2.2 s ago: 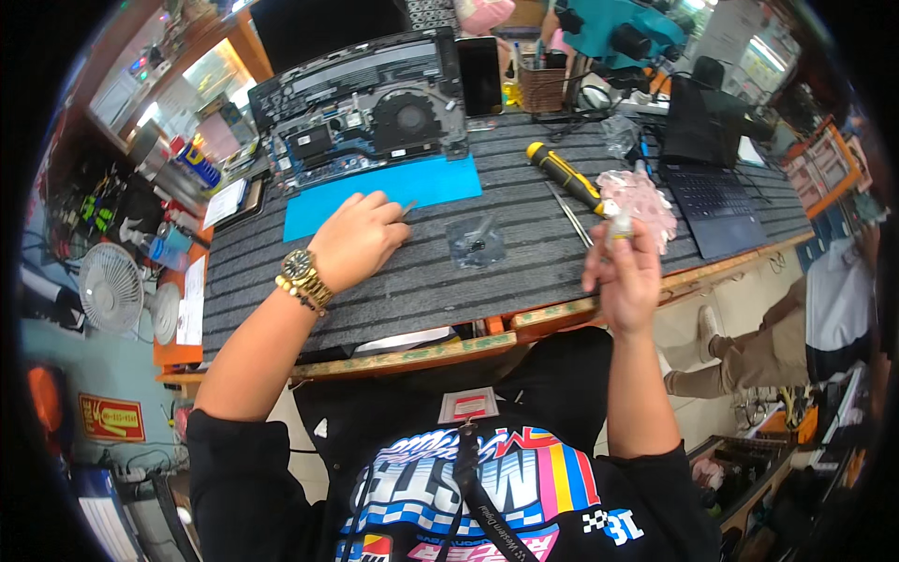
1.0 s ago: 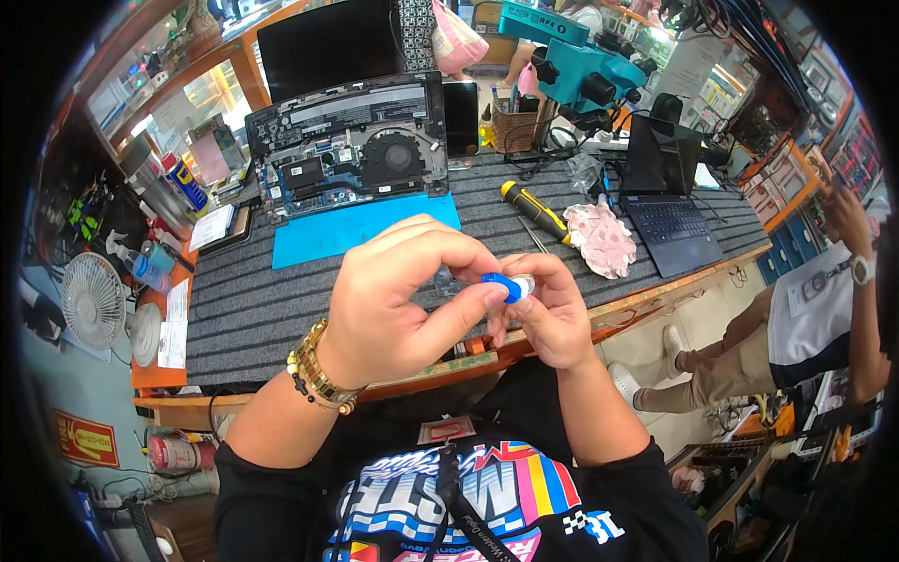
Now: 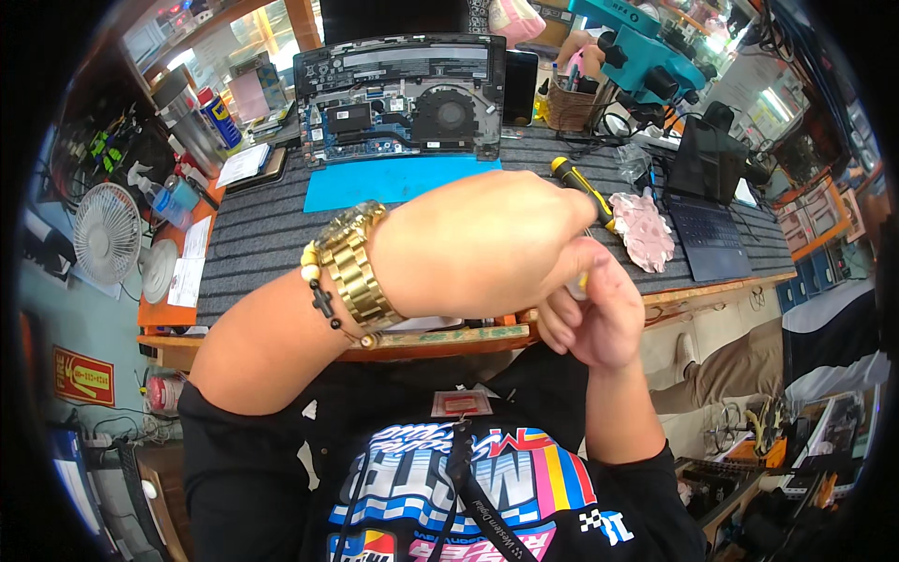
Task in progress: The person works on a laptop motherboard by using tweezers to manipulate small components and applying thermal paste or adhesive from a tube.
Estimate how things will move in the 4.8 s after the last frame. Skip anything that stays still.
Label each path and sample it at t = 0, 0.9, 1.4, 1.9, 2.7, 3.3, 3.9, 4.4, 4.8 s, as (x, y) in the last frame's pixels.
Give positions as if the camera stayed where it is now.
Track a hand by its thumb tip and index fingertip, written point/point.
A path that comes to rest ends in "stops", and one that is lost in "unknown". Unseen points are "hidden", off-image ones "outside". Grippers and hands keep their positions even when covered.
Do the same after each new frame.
small glue bottle: (579, 282) (479, 310) (433, 322) (242, 265) hidden hidden hidden hidden hidden
short metal tweezers: (427, 208) (427, 208) (427, 208) (427, 208) (427, 208) (427, 208) (427, 208) (430, 207) (437, 188)
left hand: (593, 251)/(549, 241) (503, 363)/(484, 334) (409, 313)/(384, 320) (235, 261)/(229, 265) (195, 192)/(185, 195) (176, 215)/(164, 228) (386, 196)/(367, 191) (419, 222)/(410, 216) (422, 203)/(417, 198)
right hand: (601, 264)/(562, 256) (538, 311)/(472, 353) (435, 330)/(441, 301) (446, 325)/(427, 312) (530, 270)/(527, 189) (528, 265)/(519, 190) (531, 261)/(517, 196) (581, 229)/(587, 210) (577, 217)/(581, 218)

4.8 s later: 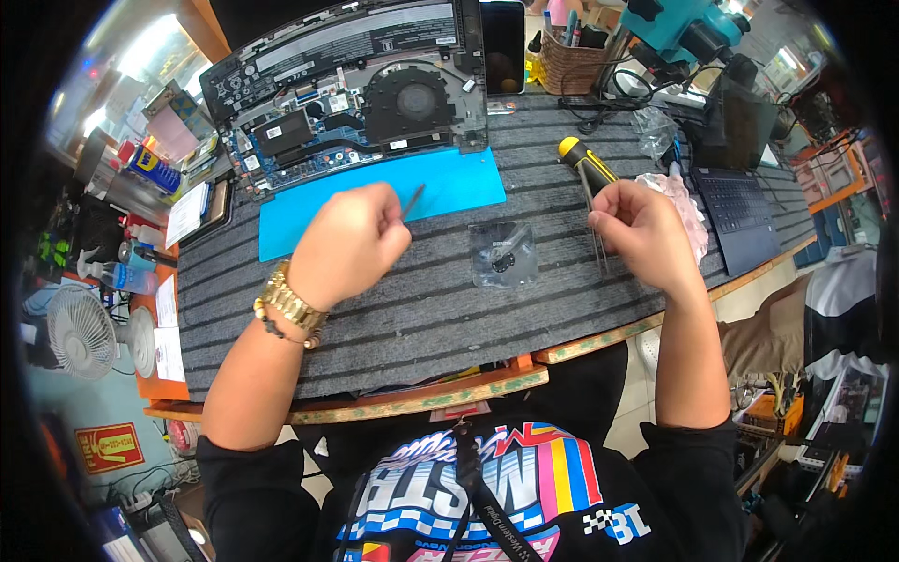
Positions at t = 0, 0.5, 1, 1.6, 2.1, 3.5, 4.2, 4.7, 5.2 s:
short metal tweezers: (410, 205) (443, 164) (466, 168) (460, 172) (459, 169) (462, 166) (459, 164) (443, 160) (427, 146)
long metal tweezers: (593, 218) (595, 205) (609, 223) (583, 257) (580, 286) (551, 305) (563, 285) (587, 228) (557, 151)
left hand: (394, 228)/(387, 224) (451, 175)/(452, 180) (471, 183)/(467, 180) (464, 186)/(469, 183) (461, 184)/(467, 181) (468, 182)/(469, 177) (465, 182)/(467, 174) (448, 165)/(449, 160) (435, 144)/(436, 144)
right hand: (597, 219)/(601, 220) (604, 199)/(607, 191) (601, 225)/(601, 210) (571, 262)/(566, 247) (575, 292)/(569, 277) (554, 311)/(537, 288) (566, 297)/(553, 275) (595, 237)/(592, 214) (565, 157)/(559, 137)

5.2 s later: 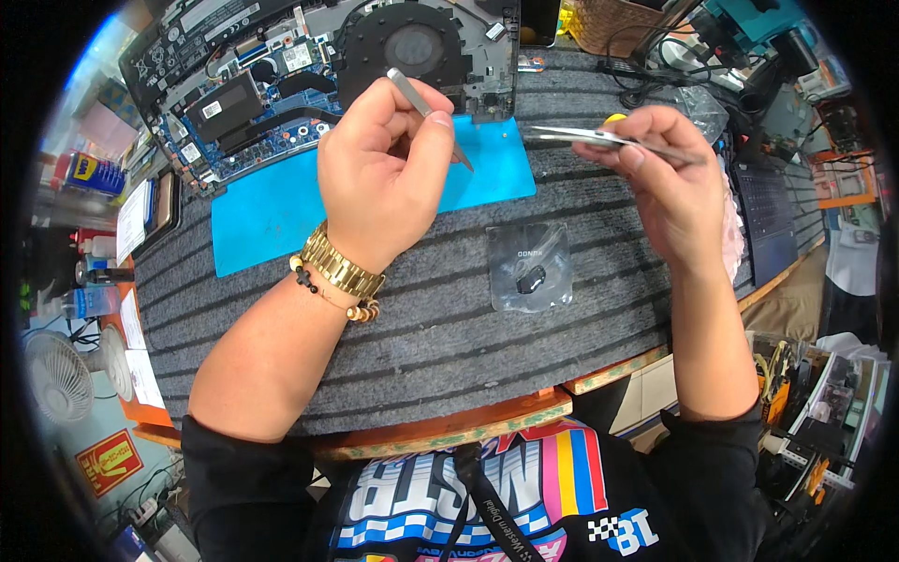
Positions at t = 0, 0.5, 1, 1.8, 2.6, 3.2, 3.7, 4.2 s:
short metal tweezers: (428, 117) (434, 112) (456, 140) (468, 152) (468, 154) (472, 130) (465, 118) (467, 115)
long metal tweezers: (618, 142) (582, 106) (574, 102) (570, 100) (570, 100) stops
left hand: (441, 114)/(442, 114) (442, 111)/(443, 113) (445, 105)/(451, 108) (450, 103)/(460, 108) (453, 102)/(459, 107) (464, 92)/(463, 91) (470, 93)/(464, 79) (472, 97)/(466, 87)
right hand: (625, 149)/(617, 119) (588, 108)/(577, 94) (580, 102)/(587, 87) (575, 105)/(582, 89) (577, 104)/(584, 86) (579, 100)/(587, 88) (574, 101)/(585, 89) (570, 110)/(560, 92)

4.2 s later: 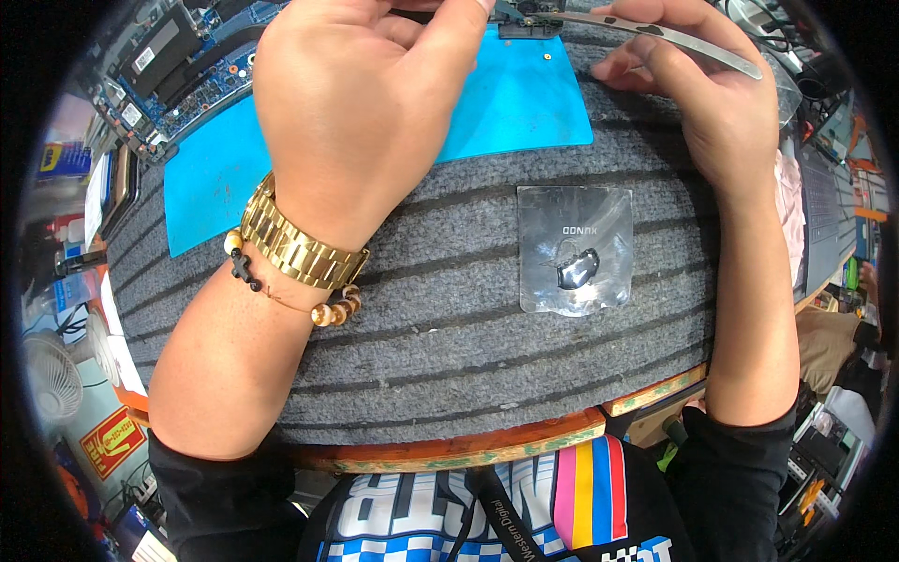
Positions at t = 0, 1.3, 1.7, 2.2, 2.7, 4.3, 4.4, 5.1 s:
short metal tweezers: (496, 17) (456, 6) (449, 6) stops
left hand: outside (508, 8)/outside outside (512, 1)/outside outside stops

